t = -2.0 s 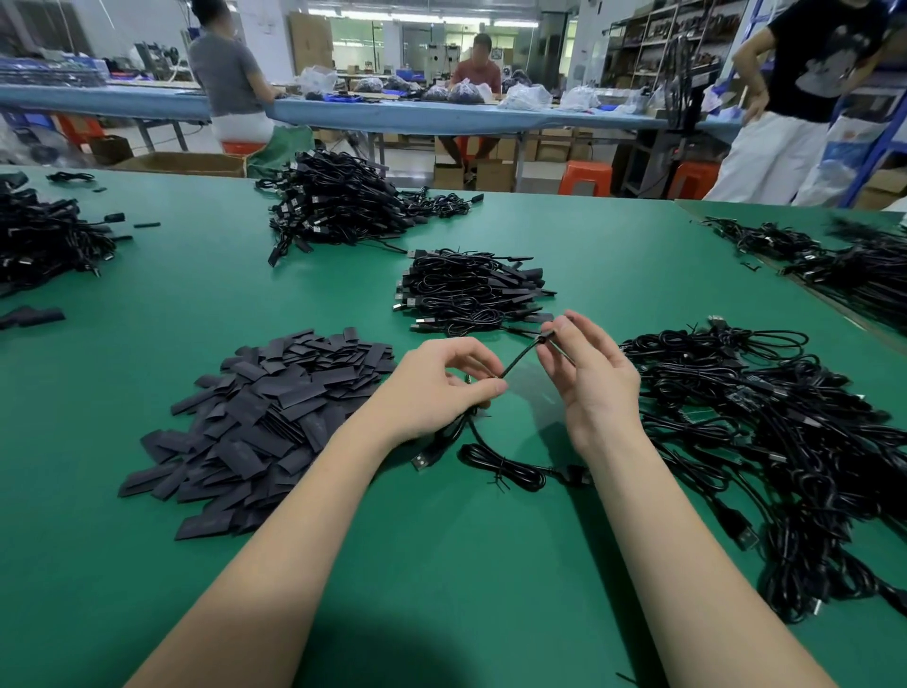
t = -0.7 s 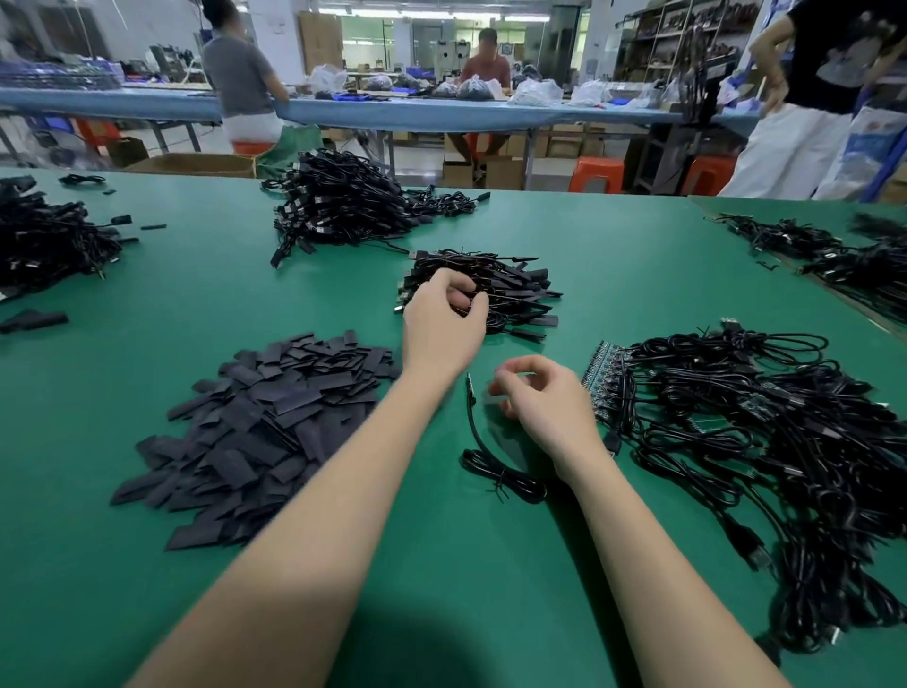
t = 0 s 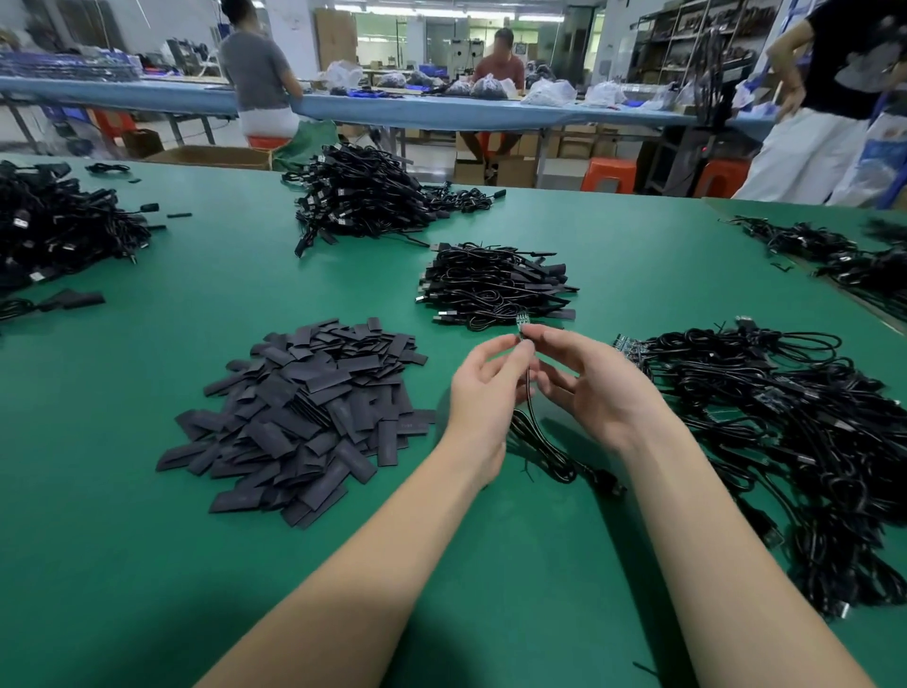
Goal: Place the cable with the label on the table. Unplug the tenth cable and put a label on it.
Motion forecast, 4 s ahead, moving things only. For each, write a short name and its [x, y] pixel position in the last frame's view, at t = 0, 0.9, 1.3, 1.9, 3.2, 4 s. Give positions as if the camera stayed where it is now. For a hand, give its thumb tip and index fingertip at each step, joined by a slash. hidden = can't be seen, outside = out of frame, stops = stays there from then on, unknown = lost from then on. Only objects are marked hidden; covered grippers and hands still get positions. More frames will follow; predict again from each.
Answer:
coiled black USB cable: [543, 448] hidden hidden [538, 454] [535, 459] [533, 464]
flat black label sleeve: hidden hidden hidden [533, 297] [575, 309] [557, 339]
right hand: [539, 339]/[521, 334] [412, 421]/[409, 408] [399, 422]/[406, 417] [535, 316]/[532, 300] [560, 317]/[567, 304] [547, 346]/[544, 329]

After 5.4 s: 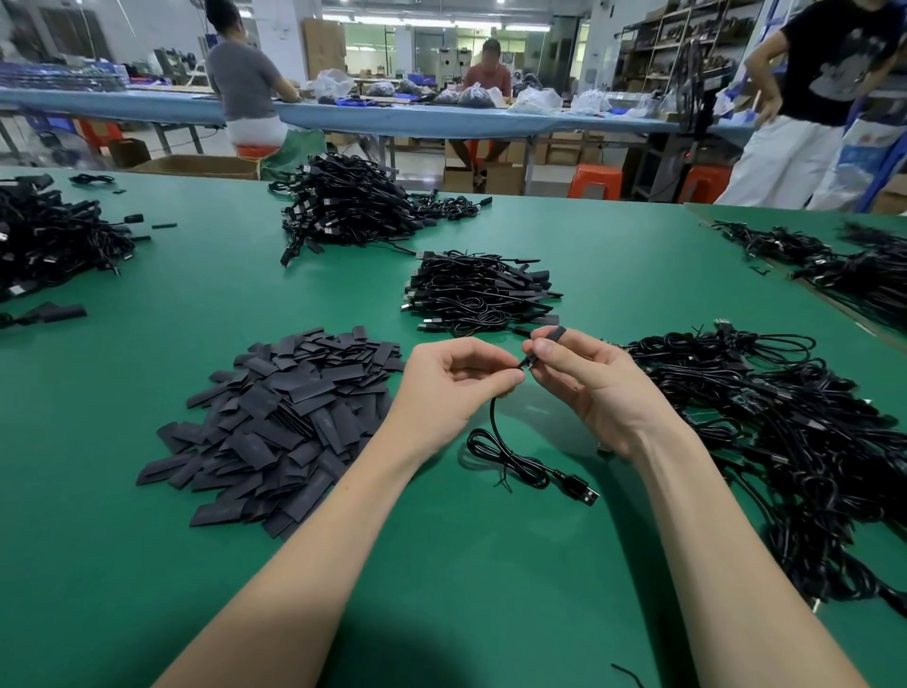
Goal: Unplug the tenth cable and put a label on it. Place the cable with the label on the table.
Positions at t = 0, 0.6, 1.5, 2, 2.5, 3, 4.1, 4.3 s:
coiled black USB cable: [513, 460] [516, 456] [511, 456] [508, 457] [508, 456] [507, 457] [502, 308] [503, 255]
flat black label sleeve: [546, 342] [542, 344] [524, 344] [520, 345] [518, 346] [517, 346] [562, 345] hidden
left hand: [520, 382]/[517, 367] [521, 374]/[510, 362] [516, 371]/[510, 359] [511, 373]/[505, 366] [509, 374]/[502, 366] [510, 373]/[503, 365] [500, 312]/[498, 303] [510, 257]/[507, 246]
right hand: [539, 346]/[533, 333] [536, 344]/[526, 337] [516, 338]/[523, 308] [514, 337]/[518, 313] [513, 338]/[517, 316] [513, 338]/[517, 317] [541, 352]/[589, 339] [511, 358]/[552, 319]

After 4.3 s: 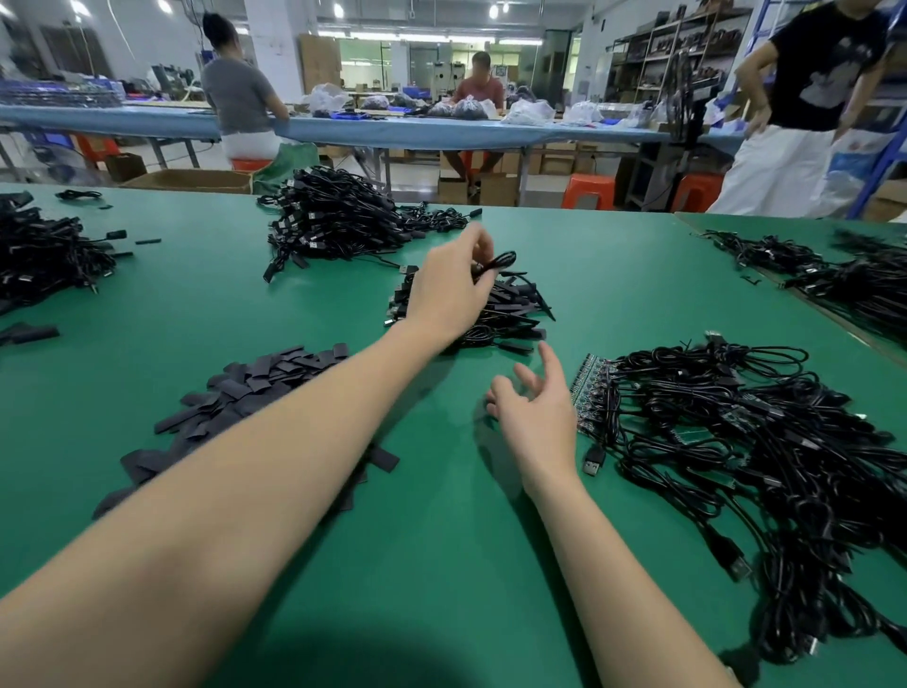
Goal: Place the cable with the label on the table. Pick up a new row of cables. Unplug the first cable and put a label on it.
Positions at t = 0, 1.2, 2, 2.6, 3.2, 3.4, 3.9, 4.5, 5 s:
circuit board strip with row of USB cables: [656, 411] [656, 411] [661, 431] [591, 380] [530, 401] [525, 411] [520, 440] [466, 520] [459, 514]
left hand: [492, 272]/[489, 261] [545, 386]/[540, 386] [601, 388]/[594, 382] [526, 326]/[530, 326] [491, 320]/[502, 319] [487, 321]/[493, 317] [466, 311]/[483, 324] [471, 310]/[457, 370] [504, 338]/[470, 394]
right hand: [494, 377]/[536, 335] [565, 385]/[555, 392] [612, 380]/[610, 375] [628, 362]/[633, 369] [628, 311]/[600, 336] [618, 309]/[568, 359] [528, 364]/[528, 379] [459, 443]/[452, 448] [487, 403]/[485, 395]

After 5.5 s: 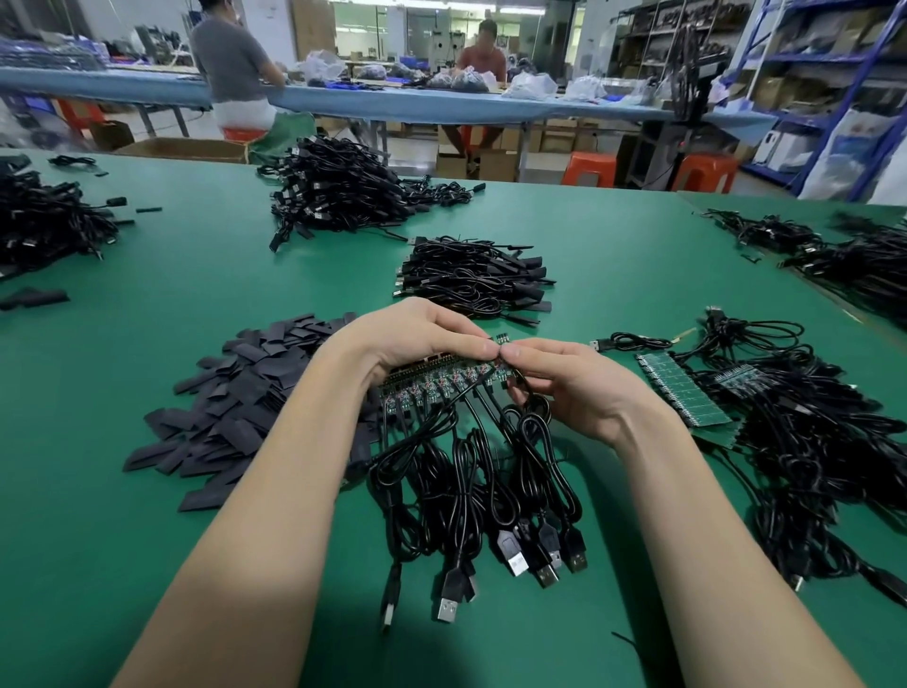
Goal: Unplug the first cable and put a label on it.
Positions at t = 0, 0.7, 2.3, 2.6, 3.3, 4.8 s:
coiled black USB cable: [539, 454] [573, 390] hidden [520, 381] [515, 393] [517, 397]
flat black label sleeve: hidden hidden [338, 338] [477, 278] [565, 283] [558, 301]
right hand: [498, 359]/[484, 358] [559, 300]/[562, 304] [345, 332]/[339, 333] [477, 288]/[478, 288] [557, 287]/[555, 281] [547, 313]/[549, 298]

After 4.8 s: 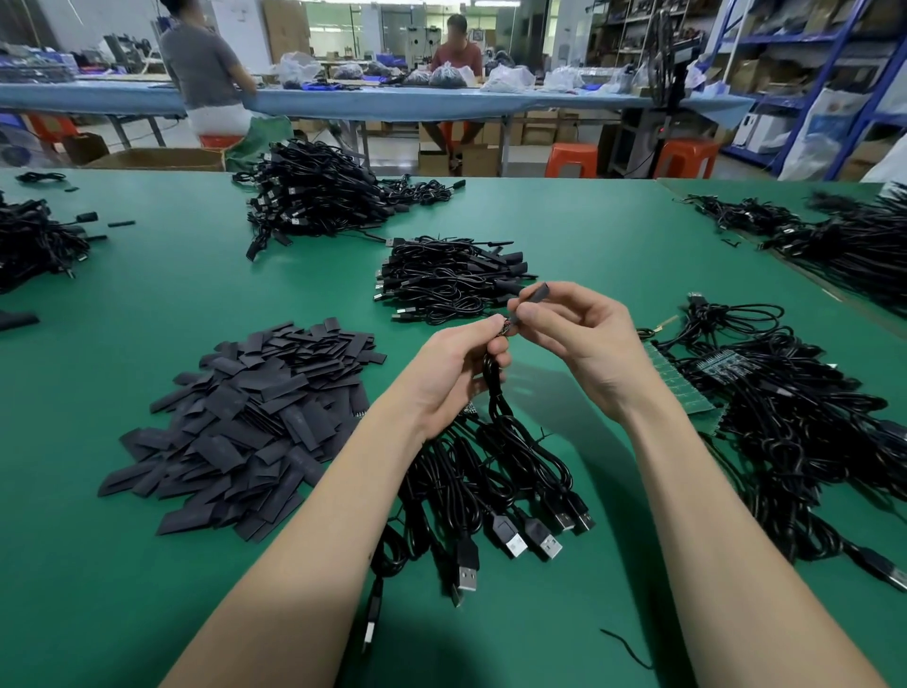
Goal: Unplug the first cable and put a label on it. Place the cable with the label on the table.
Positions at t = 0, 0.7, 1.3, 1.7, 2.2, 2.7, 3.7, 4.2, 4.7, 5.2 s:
coiled black USB cable: [497, 397] [508, 396] [511, 393] [511, 394] [509, 394] [513, 394] [515, 392] [517, 392] [493, 279] [475, 275]
flat black label sleeve: [533, 299] [562, 302] [554, 306] [552, 305] [553, 305] [544, 312] [537, 308] [540, 307] [559, 264] hidden
left hand: [504, 319]/[518, 334] [527, 342]/[521, 328] [532, 344]/[529, 331] [526, 340]/[528, 327] [528, 341]/[530, 329] [528, 343]/[524, 333] [526, 338]/[517, 330] [530, 338]/[520, 324] [494, 298]/[486, 277] [452, 293]/[462, 280]
right hand: [522, 312]/[524, 296] [556, 303]/[551, 309] [552, 304]/[543, 306] [549, 301]/[538, 307] [547, 305]/[538, 308] [540, 313]/[528, 320] [532, 305]/[534, 283] [534, 298]/[538, 281] [580, 288]/[580, 294] [529, 314]/[523, 321]

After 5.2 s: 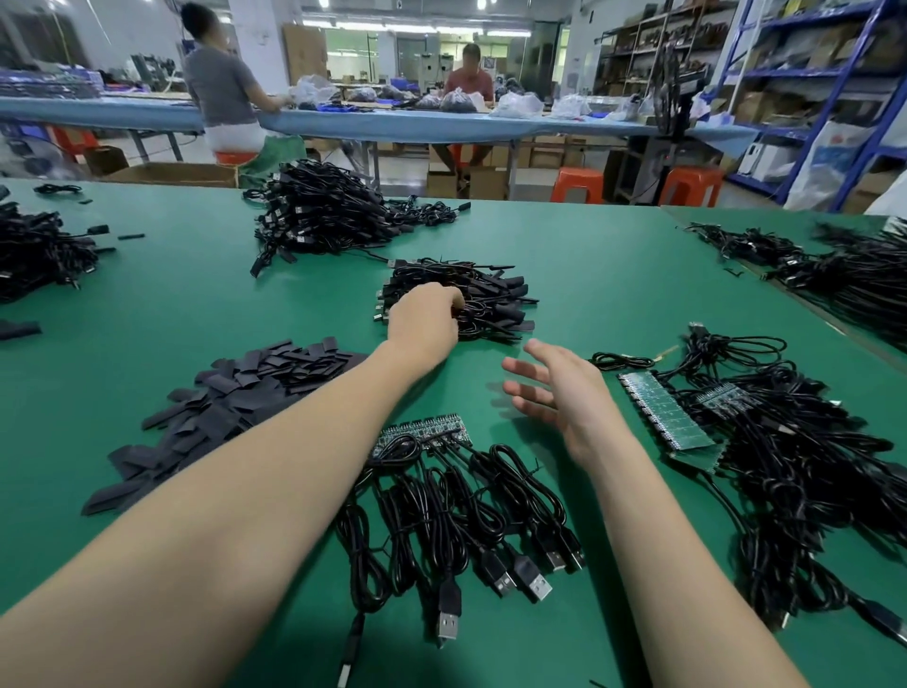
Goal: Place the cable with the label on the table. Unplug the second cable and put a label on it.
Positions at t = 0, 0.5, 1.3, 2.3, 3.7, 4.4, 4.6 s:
circuit board strip with row of USB cables: [446, 511] [446, 511] [443, 509] [434, 507] [446, 494] [467, 496] [467, 496]
coiled black USB cable: hidden hidden [420, 439] [396, 459] [424, 424] [469, 404] [478, 400]
left hand: [452, 316]/[462, 302] [457, 363]/[447, 378] [459, 363]/[448, 396] [473, 398]/[468, 395] [474, 389]/[468, 384] [494, 356]/[495, 349] [499, 363]/[497, 357]
right hand: [527, 340]/[521, 347] [485, 376]/[480, 383] [459, 409]/[462, 409] [471, 401]/[464, 397] [493, 349]/[504, 348] [492, 341]/[498, 340] [499, 356]/[502, 347]

